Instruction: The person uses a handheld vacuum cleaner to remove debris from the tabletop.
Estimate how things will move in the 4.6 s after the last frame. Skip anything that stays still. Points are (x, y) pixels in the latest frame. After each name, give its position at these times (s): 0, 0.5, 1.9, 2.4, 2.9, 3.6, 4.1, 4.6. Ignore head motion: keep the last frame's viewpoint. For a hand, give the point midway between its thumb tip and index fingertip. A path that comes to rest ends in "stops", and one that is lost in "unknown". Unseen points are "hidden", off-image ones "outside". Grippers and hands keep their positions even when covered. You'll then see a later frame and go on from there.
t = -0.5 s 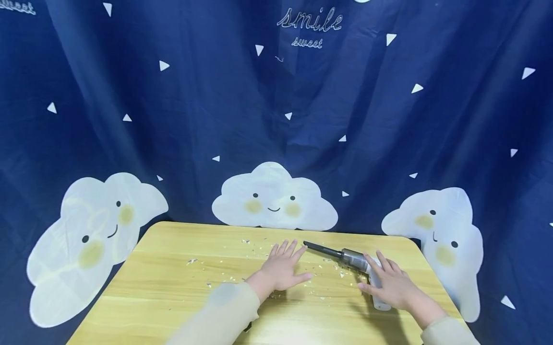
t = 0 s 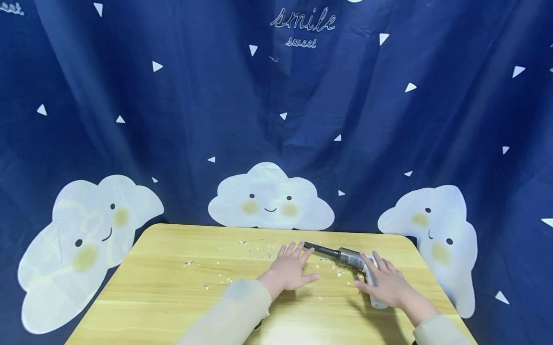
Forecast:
white handheld vacuum cleaner with black nozzle: (355, 260) (355, 260) (355, 263) (353, 263) (353, 264) (352, 259) (349, 259) (343, 260)
right hand: (357, 270) (360, 277) (367, 282) (372, 280) (371, 283) (366, 276) (361, 277) (351, 276)

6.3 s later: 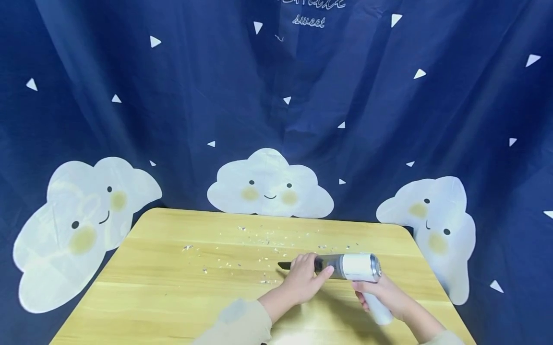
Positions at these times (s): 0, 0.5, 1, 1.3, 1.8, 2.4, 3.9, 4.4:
white handheld vacuum cleaner with black nozzle: (347, 267) (357, 272) (363, 272) (367, 273) (369, 272) (368, 272) (383, 278) (394, 283)
left hand: (325, 263) (334, 263) (340, 265) (342, 266) (345, 267) (345, 267) (361, 276) (371, 280)
right hand: (353, 287) (363, 291) (371, 292) (375, 293) (378, 291) (378, 291) (394, 299) (409, 303)

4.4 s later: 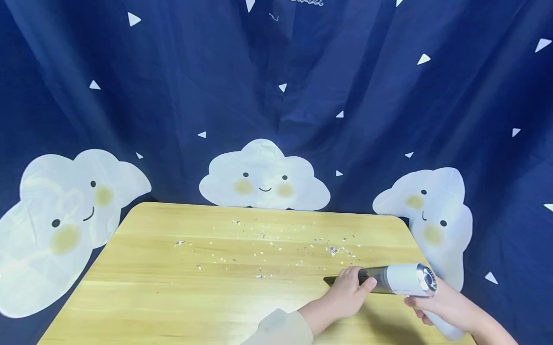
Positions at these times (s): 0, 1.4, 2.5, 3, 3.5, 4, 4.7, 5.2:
white handheld vacuum cleaner with black nozzle: (393, 279) (379, 276) (342, 271) (332, 273) (324, 270) (312, 269) (293, 265) (283, 264)
left hand: (370, 276) (354, 273) (319, 268) (308, 269) (300, 266) (288, 264) (270, 259) (260, 258)
right hand: (408, 300) (394, 297) (350, 289) (339, 292) (328, 289) (315, 287) (295, 282) (284, 279)

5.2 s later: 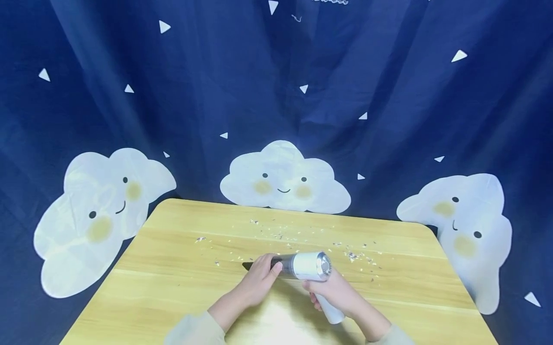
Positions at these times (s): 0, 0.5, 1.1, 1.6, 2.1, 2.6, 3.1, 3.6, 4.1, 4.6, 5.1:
white handheld vacuum cleaner with black nozzle: (300, 266) (306, 265) (295, 261) (285, 260) (281, 260) (275, 264) (268, 264) (255, 262) (246, 263) (240, 258) (234, 254)
left hand: (277, 259) (286, 258) (275, 254) (266, 254) (262, 253) (255, 257) (249, 257) (237, 253) (226, 249) (220, 243) (215, 239)
right hand: (300, 282) (307, 282) (296, 279) (285, 278) (280, 275) (274, 280) (265, 279) (250, 278) (240, 277) (233, 276) (227, 272)

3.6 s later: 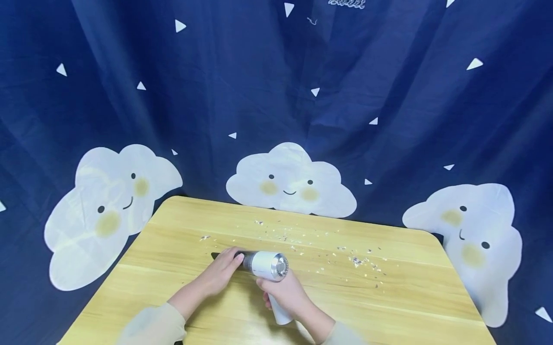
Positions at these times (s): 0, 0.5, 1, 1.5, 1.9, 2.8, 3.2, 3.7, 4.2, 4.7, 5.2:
white handheld vacuum cleaner with black nozzle: (260, 264) (251, 264) (245, 259) (239, 255) (241, 252) (257, 251) (264, 256) (269, 259) (278, 263) (281, 260) (279, 257)
left hand: (242, 253) (231, 249) (225, 243) (220, 238) (223, 237) (240, 242) (245, 246) (250, 250) (258, 253) (263, 250) (260, 247)
right hand: (256, 279) (245, 278) (238, 276) (232, 272) (235, 272) (253, 268) (259, 275) (266, 278) (276, 280) (279, 279) (274, 276)

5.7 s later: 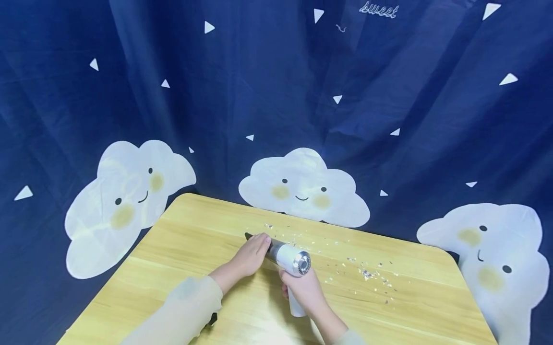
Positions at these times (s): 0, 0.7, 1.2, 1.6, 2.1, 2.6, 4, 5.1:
white handheld vacuum cleaner with black nozzle: (286, 256) (285, 253) (297, 252) (301, 249) (300, 245) (305, 247) (325, 252) (338, 258)
left hand: (269, 243) (269, 237) (279, 239) (284, 235) (284, 229) (290, 231) (309, 237) (320, 244)
right hand: (278, 272) (278, 268) (290, 267) (293, 265) (292, 262) (298, 263) (318, 268) (333, 274)

